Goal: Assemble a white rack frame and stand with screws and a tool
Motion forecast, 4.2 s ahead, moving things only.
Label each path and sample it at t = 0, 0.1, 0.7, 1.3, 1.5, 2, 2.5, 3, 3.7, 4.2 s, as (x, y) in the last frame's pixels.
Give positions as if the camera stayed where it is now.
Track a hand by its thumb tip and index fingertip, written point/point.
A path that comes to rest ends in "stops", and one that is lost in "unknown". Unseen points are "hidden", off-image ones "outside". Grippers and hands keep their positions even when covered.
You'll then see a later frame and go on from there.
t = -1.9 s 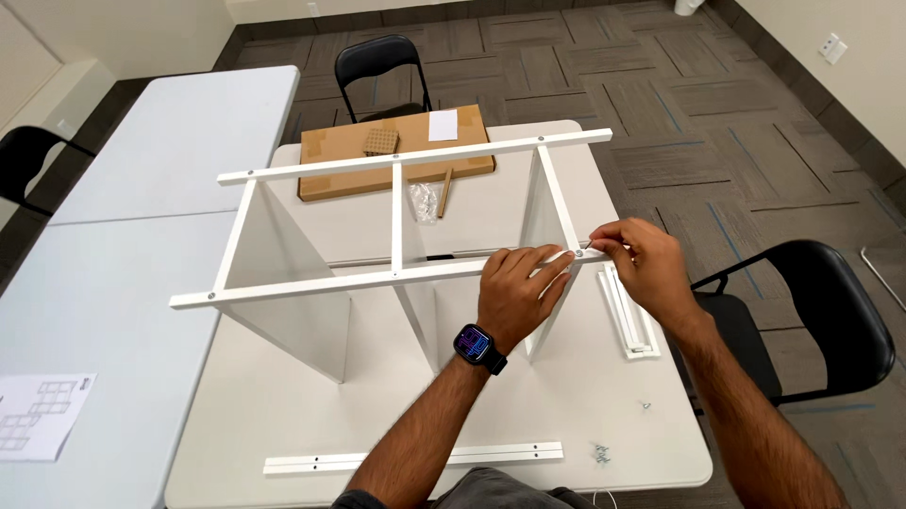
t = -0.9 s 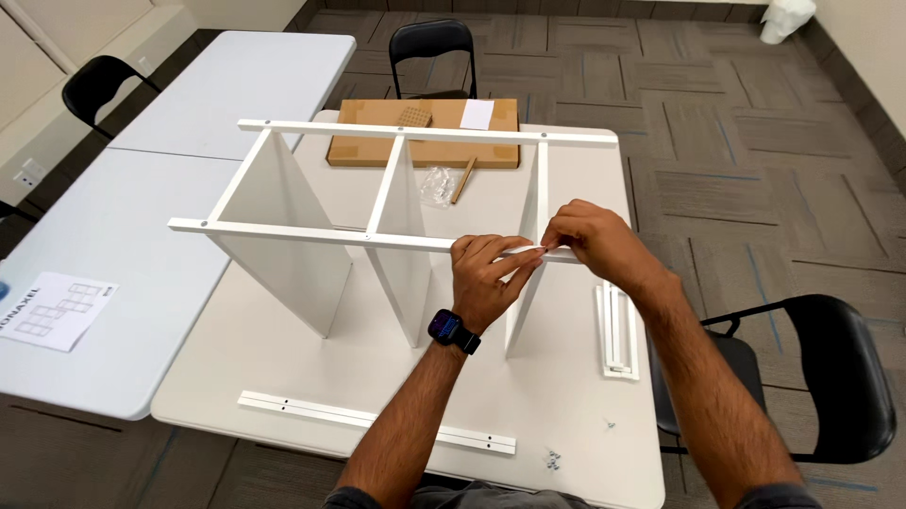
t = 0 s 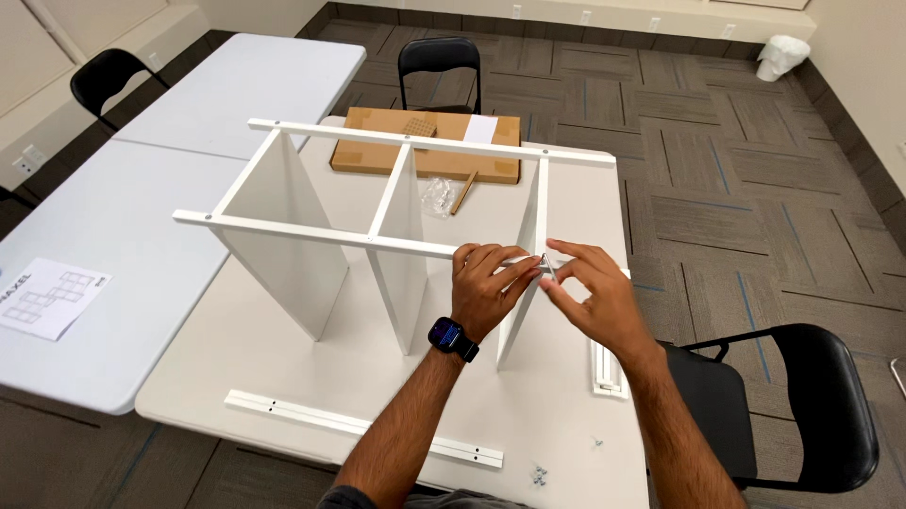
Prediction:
small metal Allen key: (545, 263) (542, 270) (539, 254) (542, 269) (522, 266) (547, 253) (556, 263) (558, 268) (547, 264) (543, 257)
right hand: (540, 281)/(553, 286) (527, 288)/(542, 286) (542, 252)/(534, 242) (542, 288)/(543, 289) (524, 279)/(518, 279) (545, 259)/(546, 248) (569, 275)/(567, 274) (554, 286)/(569, 289) (556, 273)/(559, 302) (553, 260)/(555, 288)

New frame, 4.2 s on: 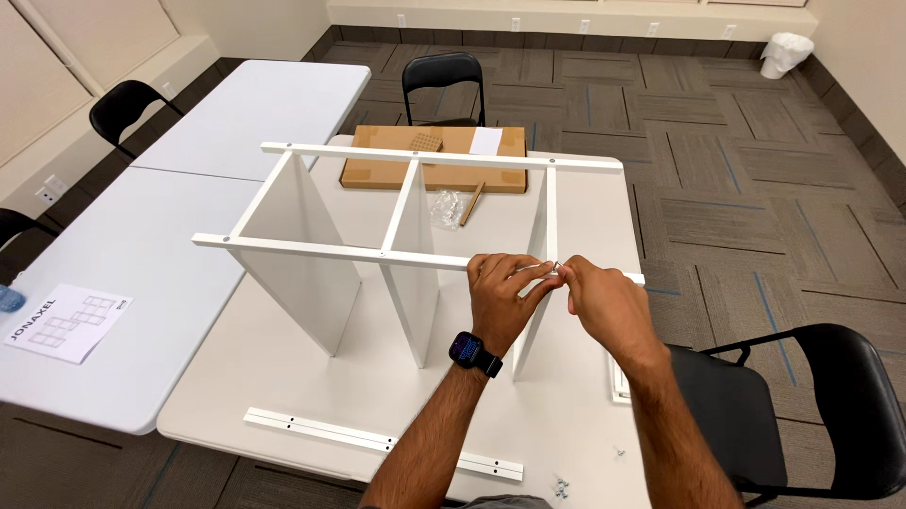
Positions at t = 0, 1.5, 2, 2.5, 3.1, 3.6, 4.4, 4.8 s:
white rack frame with three shelves: (405, 249) (414, 246) (414, 246) (411, 244) (408, 210) (413, 225) (422, 259) (425, 265)
small metal Allen key: (556, 266) (580, 369) (542, 336) hidden hidden hidden hidden hidden
left hand: (559, 278)/(552, 264) (490, 297)/(483, 269) (410, 327)/(401, 314) (415, 287)/(412, 300) (412, 232)/(410, 249) (420, 217)/(419, 224) (427, 239)/(426, 242) (430, 239)/(428, 242)
right hand: (566, 268)/(569, 296) (551, 367)/(563, 357) (522, 335)/(541, 330) (528, 335)/(533, 346) (532, 277)/(531, 275) (539, 265)/(545, 250) (527, 277)/(531, 270) (531, 281)/(532, 275)

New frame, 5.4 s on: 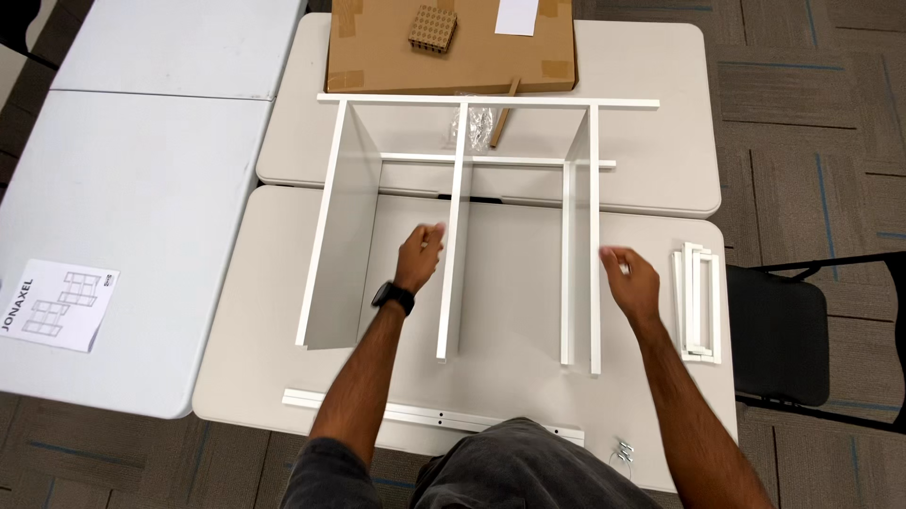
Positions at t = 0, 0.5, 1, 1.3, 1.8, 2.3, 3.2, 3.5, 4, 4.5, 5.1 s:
white rack frame with three shelves: (457, 223) (457, 223) (458, 225) (460, 228) (452, 224) (453, 191) (451, 239) (453, 239) (447, 258) stops
left hand: (442, 226)/(442, 238) (361, 350)/(342, 363) (336, 334)/(328, 336) (339, 334)/(325, 342) (300, 296)/(293, 306) (265, 170)/(247, 188) (268, 136)/(241, 116) (265, 138)/(241, 122) (469, 220)/(471, 205) (538, 380)/(541, 374) (437, 428)/(439, 423)
right hand: (601, 250)/(604, 251) (568, 387)/(590, 378) (574, 369)/(583, 386) (579, 371)/(582, 387) (611, 345)/(617, 370) (666, 202)/(684, 228) (667, 159)/(690, 169) (671, 156)/(688, 180) (688, 243)/(674, 277) (666, 411)/(656, 417) (567, 428)/(567, 432)

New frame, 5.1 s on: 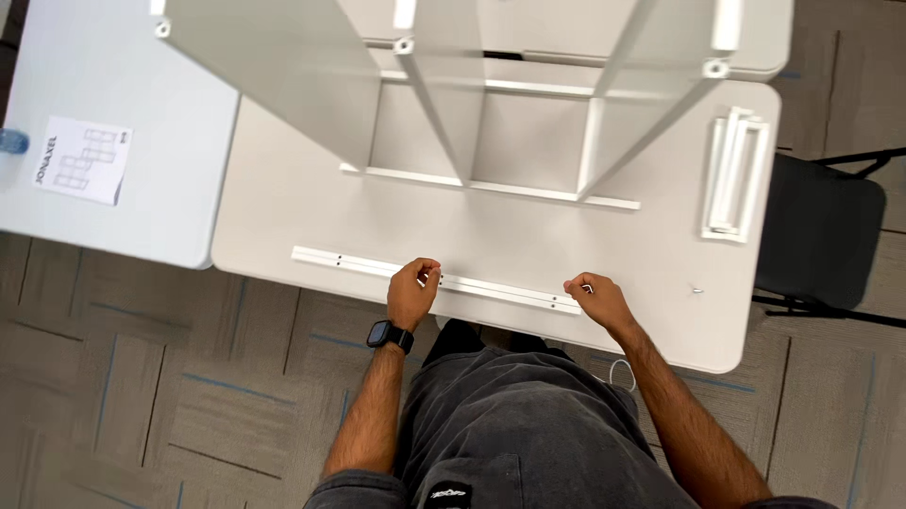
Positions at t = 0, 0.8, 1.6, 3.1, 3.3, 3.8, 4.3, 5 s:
long white rail with holes: (439, 279) (440, 276) (435, 276) (407, 244) (370, 221) (327, 87) (359, 31) (427, 49)
small metal Allen key: (586, 288) hidden hidden hidden hidden hidden hidden (577, 144)
left hand: (436, 272)/(439, 269) (413, 281)/(416, 267) (406, 275)/(409, 268) (374, 242)/(372, 238) (334, 223)/(333, 214) (218, 203)/(84, 190) (256, 195)/(294, 179) (372, 85)/(365, 59)
right hand: (567, 286)/(568, 291) (492, 299)/(494, 283) (488, 296)/(493, 283) (460, 271)/(470, 262) (439, 260)/(449, 252) (382, 222)/(395, 219) (367, 201)/(374, 164) (632, 84)/(588, 76)

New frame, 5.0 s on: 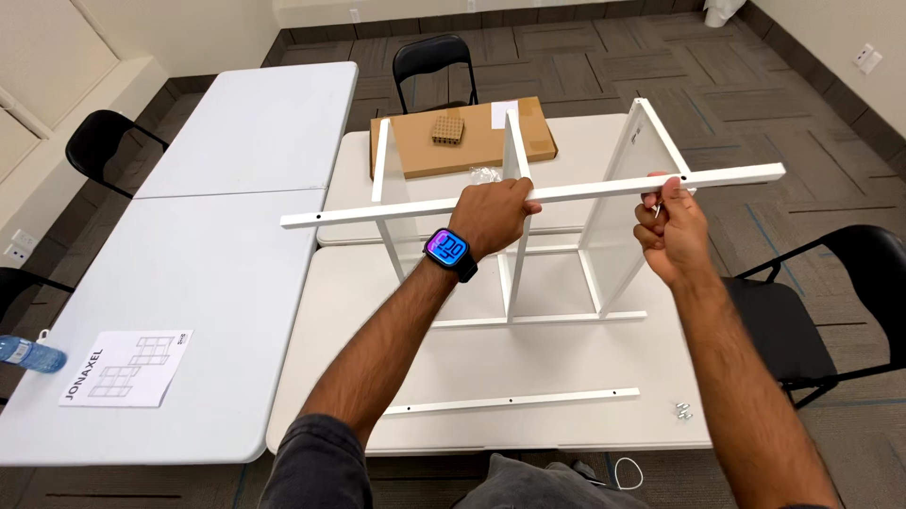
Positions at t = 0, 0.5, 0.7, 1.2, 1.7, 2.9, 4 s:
long white rail with holes: (538, 197) (544, 197) (546, 195) (554, 192) (555, 192) (526, 219) (526, 219)
left hand: (538, 203)/(522, 197) (498, 207)/(484, 195) (497, 206)/(484, 193) (508, 203)/(492, 194) (508, 203)/(493, 195) (585, 375)/(589, 372) (672, 414)/(681, 410)
right hand: (679, 176)/(652, 180) (669, 188)/(654, 201) (667, 184)/(652, 198) (676, 176)/(658, 190) (677, 175)/(659, 190) (657, 405)/(648, 414) (723, 378)/(728, 369)

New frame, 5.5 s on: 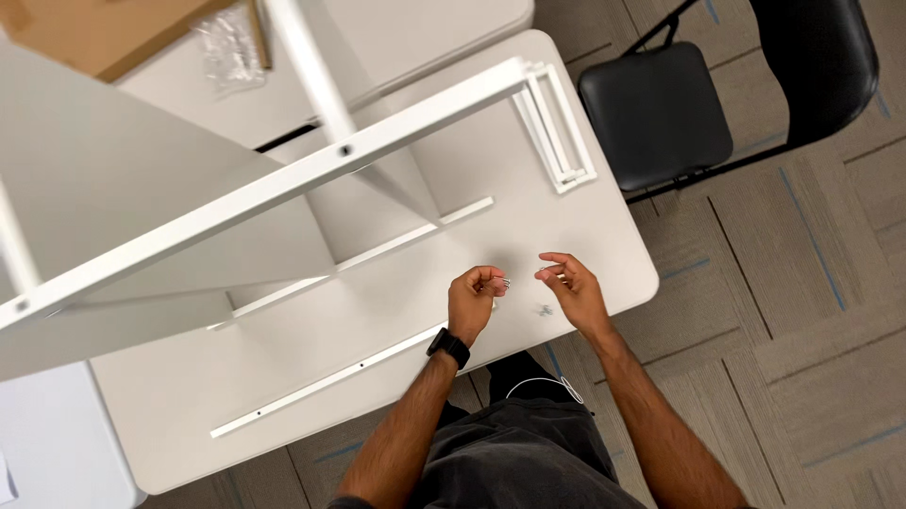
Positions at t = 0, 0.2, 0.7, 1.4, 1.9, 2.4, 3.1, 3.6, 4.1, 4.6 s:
small metal Allen key: hidden hidden (454, 235) (398, 148) hidden hidden hidden hidden (404, 143) (394, 161)
single silver screw: (541, 270) (494, 272) (381, 177) (341, 124) (332, 139) (327, 155) (333, 141) (331, 137) (344, 128) (338, 132)
small bunch of silver screws: (503, 284) (452, 292) (225, 382) outside outside outside outside outside stops
left hand: (501, 281)/(501, 277) (446, 290)/(448, 285) (222, 370)/(217, 376) outside outside outside outside outside stops
right hand: (543, 275)/(542, 256) (500, 269)/(500, 254) (368, 182)/(400, 181) (327, 112)/(339, 105) (324, 133)/(330, 129) (312, 155)/(331, 148) (314, 136)/(342, 116) (310, 138)/(325, 113) (333, 131)/(342, 117) (318, 129)/(335, 119)

